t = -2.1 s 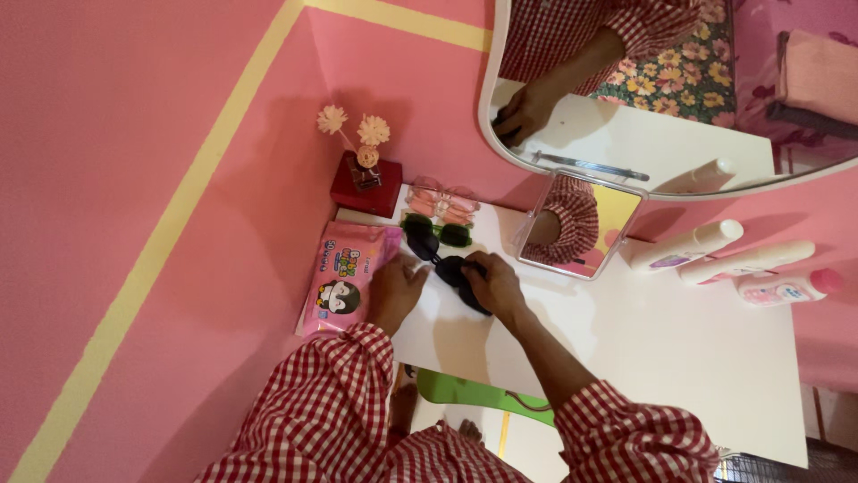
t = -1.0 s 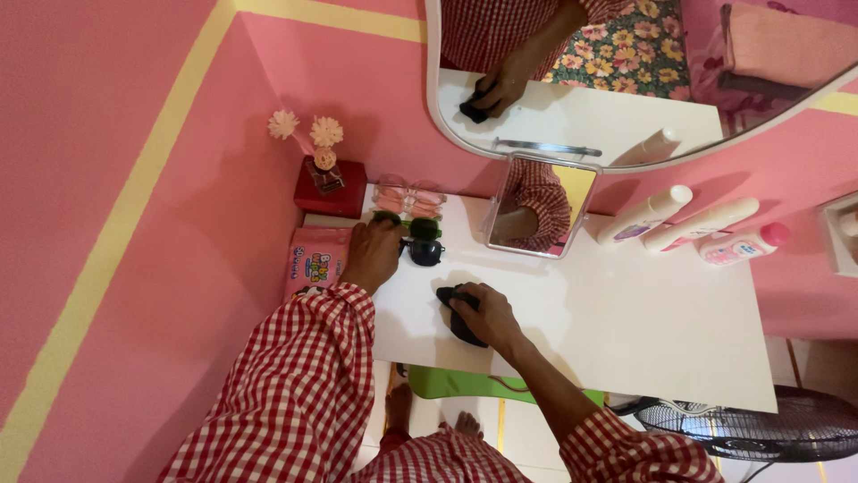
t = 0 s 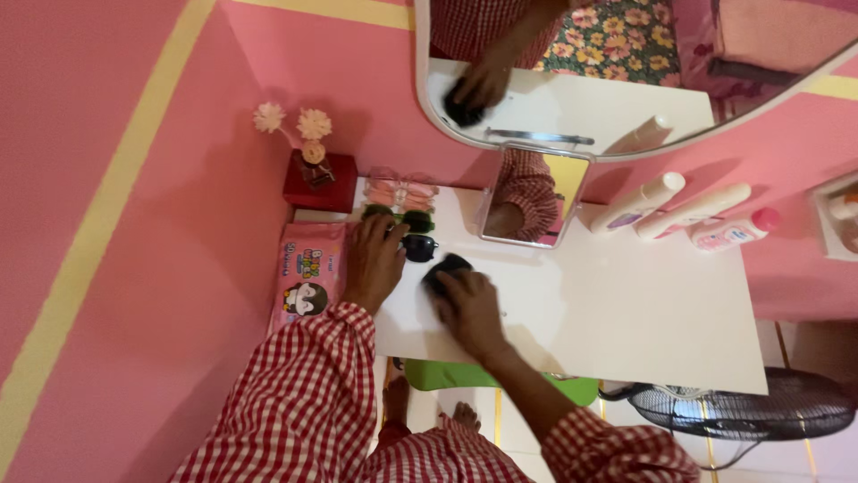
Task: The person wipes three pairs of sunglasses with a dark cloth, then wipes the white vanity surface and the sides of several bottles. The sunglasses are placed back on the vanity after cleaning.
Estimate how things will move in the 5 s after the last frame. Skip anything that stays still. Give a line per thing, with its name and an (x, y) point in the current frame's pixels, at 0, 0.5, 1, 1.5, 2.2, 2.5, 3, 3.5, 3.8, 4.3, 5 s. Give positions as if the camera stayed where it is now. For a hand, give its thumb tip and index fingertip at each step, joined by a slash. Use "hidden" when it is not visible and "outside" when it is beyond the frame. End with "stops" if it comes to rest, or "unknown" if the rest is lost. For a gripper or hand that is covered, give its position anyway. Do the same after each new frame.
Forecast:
dark cloth: (445, 274) (500, 275) (591, 276) (640, 313) (628, 269) (704, 261) (753, 271) (760, 309) (631, 330) (590, 283) (575, 266)
left hand: (401, 254)/(404, 229) (424, 299)/(413, 271) (439, 309)/(434, 283) (499, 319)/(500, 291) (598, 336)/(587, 294) (601, 349)/(582, 295) (606, 348)/(586, 294) (606, 347)/(585, 293) (602, 351)/(582, 294) (585, 360)/(571, 300) (487, 343)/(463, 309)
right hand: (440, 304)/(443, 275) (501, 292)/(497, 290) (568, 297)/(575, 276) (611, 323)/(622, 306) (618, 291)/(622, 269) (702, 285)/(704, 263) (738, 289)/(744, 270) (752, 334)/(755, 313) (639, 360)/(640, 335) (599, 303)/(594, 284) (571, 292)/(568, 271)

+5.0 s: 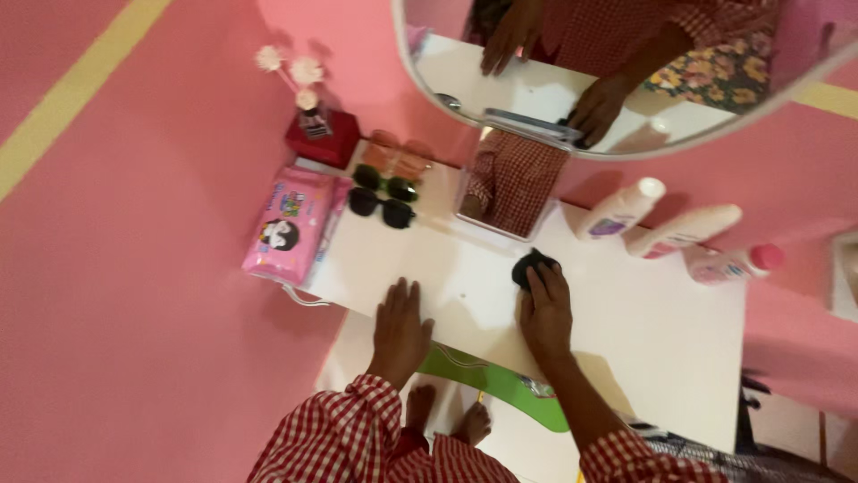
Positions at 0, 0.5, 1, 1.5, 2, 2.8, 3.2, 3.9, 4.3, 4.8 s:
dark cloth: (532, 268) (343, 258) (638, 298) (677, 306) (593, 260) (590, 273) (622, 311) (710, 313) (695, 250) (694, 304)
white bottle with purple label: (619, 211) (619, 211) (619, 211) (615, 217) (597, 240) (606, 221) (611, 214) stops
left hand: (428, 322)/(413, 283) (345, 297)/(323, 260) (554, 309)/(554, 267) (614, 241)/(601, 204) (603, 257)/(587, 237) (600, 240)/(591, 218) (604, 235)/(594, 213) (685, 264)/(669, 227) (693, 260)/(679, 234) (676, 256)/(665, 235)
right hand: (524, 294)/(524, 271) (349, 299)/(335, 270) (614, 316)/(625, 294) (659, 329)/(671, 306) (581, 285)/(582, 263) (589, 297)/(587, 273) (618, 340)/(623, 315) (696, 339)/(712, 315) (669, 270)/(680, 248) (691, 331)/(694, 306)

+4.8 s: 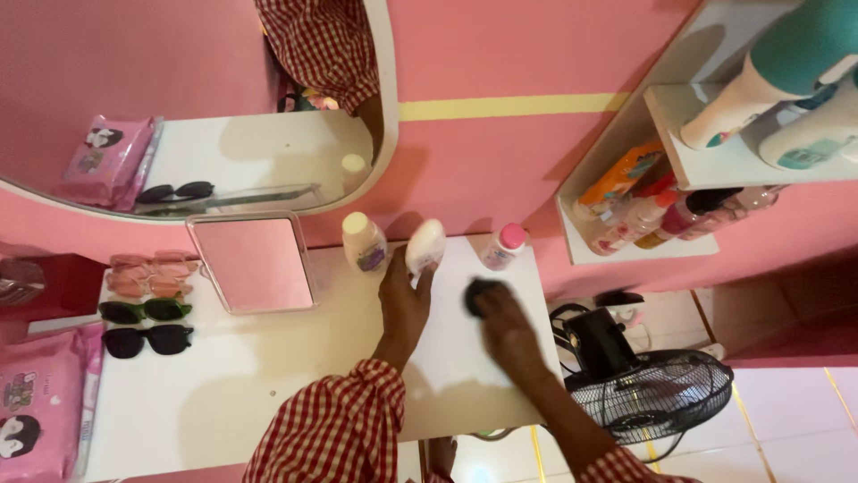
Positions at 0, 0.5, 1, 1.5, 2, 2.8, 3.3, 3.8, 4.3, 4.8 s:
dark cloth: (481, 294) (501, 301) (528, 294) (521, 296) (515, 299) (519, 253) (507, 252) (494, 274) (463, 306) (404, 338)
white lotion bottle with pink label: (425, 248) (440, 239) (437, 236) stops
small bottle with pink cap: (503, 247) (503, 247) (504, 249) (487, 250) (495, 241) (484, 238) stops
left hand: (431, 263)/(416, 246) (438, 263)/(420, 235) (524, 267)/(488, 231) (515, 257)/(482, 233) (516, 250)/(488, 227) (457, 278)/(431, 268) (438, 259)/(424, 231) (425, 278)/(406, 253) (392, 288)/(357, 265) (396, 361)/(376, 332)
right hand: (489, 320)/(481, 297) (507, 328)/(501, 305) (528, 321)/(524, 297) (474, 275)/(475, 252) (512, 332)/(509, 305) (521, 273)/(523, 251) (490, 262)/(498, 237) (489, 296)/(502, 264) (464, 337)/(463, 308) (431, 355)/(425, 334)

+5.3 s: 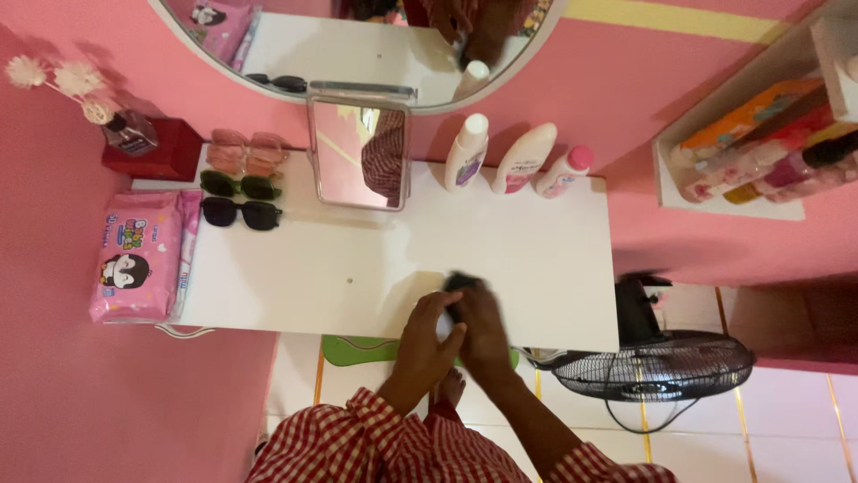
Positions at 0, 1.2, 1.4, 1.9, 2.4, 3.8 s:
dark cloth: (461, 287) (222, 272) (285, 273) (333, 280) (400, 272) (456, 289)
left hand: (462, 328)/(457, 296) (271, 286)/(253, 272) (313, 295)/(293, 275) (366, 309)/(348, 283) (389, 308)/(368, 271) (438, 320)/(430, 281)
right hand: (477, 321)/(473, 295) (463, 284)/(458, 268) (451, 287)/(447, 272) (437, 292)/(431, 277) (409, 302)/(402, 278) (457, 315)/(458, 290)

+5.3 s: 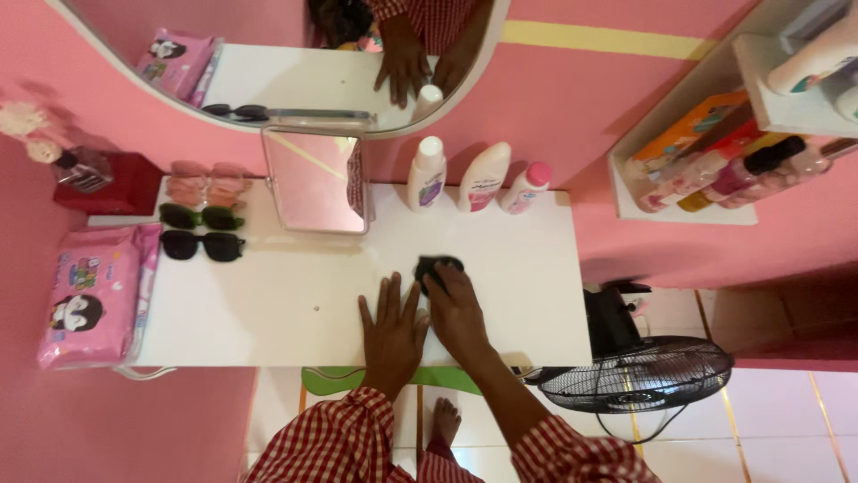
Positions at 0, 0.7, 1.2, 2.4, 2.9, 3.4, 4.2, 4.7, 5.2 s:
dark cloth: (436, 271) (553, 210) (510, 271) (530, 307) (562, 312) (555, 291) (447, 287) (463, 253) (485, 241)
left hand: (427, 316)/(415, 282) (453, 312)/(439, 275) (448, 315)/(436, 279) (430, 331)/(429, 298) (427, 332)/(427, 299) (425, 333)/(425, 298) (425, 332)/(413, 290) stops
right hand: (444, 296)/(438, 276) (547, 225)/(548, 209) (501, 298)/(501, 274) (528, 337)/(523, 311) (558, 340)/(559, 310) (533, 314)/(533, 293) (453, 313)/(444, 293) (467, 277)/(454, 257) (485, 265)/(476, 244)

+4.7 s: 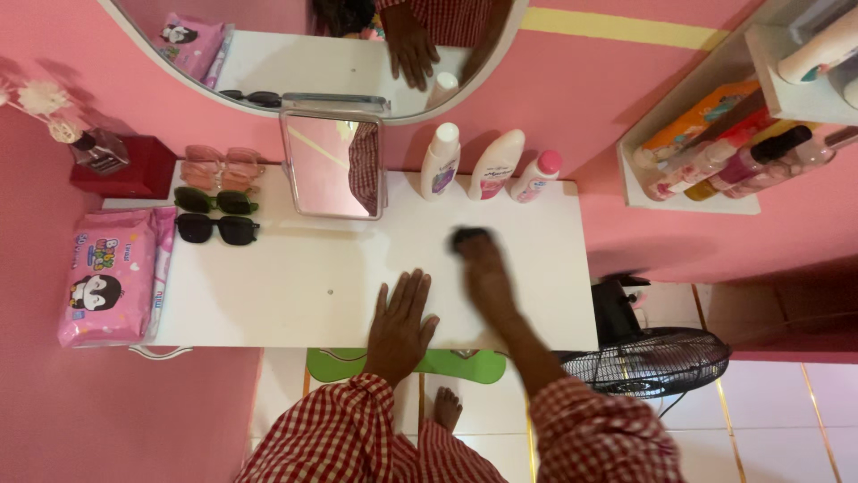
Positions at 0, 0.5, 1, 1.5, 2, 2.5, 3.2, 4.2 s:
dark cloth: (469, 240) (491, 229) (521, 268) (553, 282) (561, 287) (558, 280) (461, 290) (452, 286)
right hand: (474, 265)/(461, 245) (491, 253)/(483, 232) (515, 295)/(509, 273) (546, 311)/(543, 287) (552, 313)/(553, 290) (543, 309)/(542, 283) (470, 317)/(460, 294) (455, 313)/(448, 294)

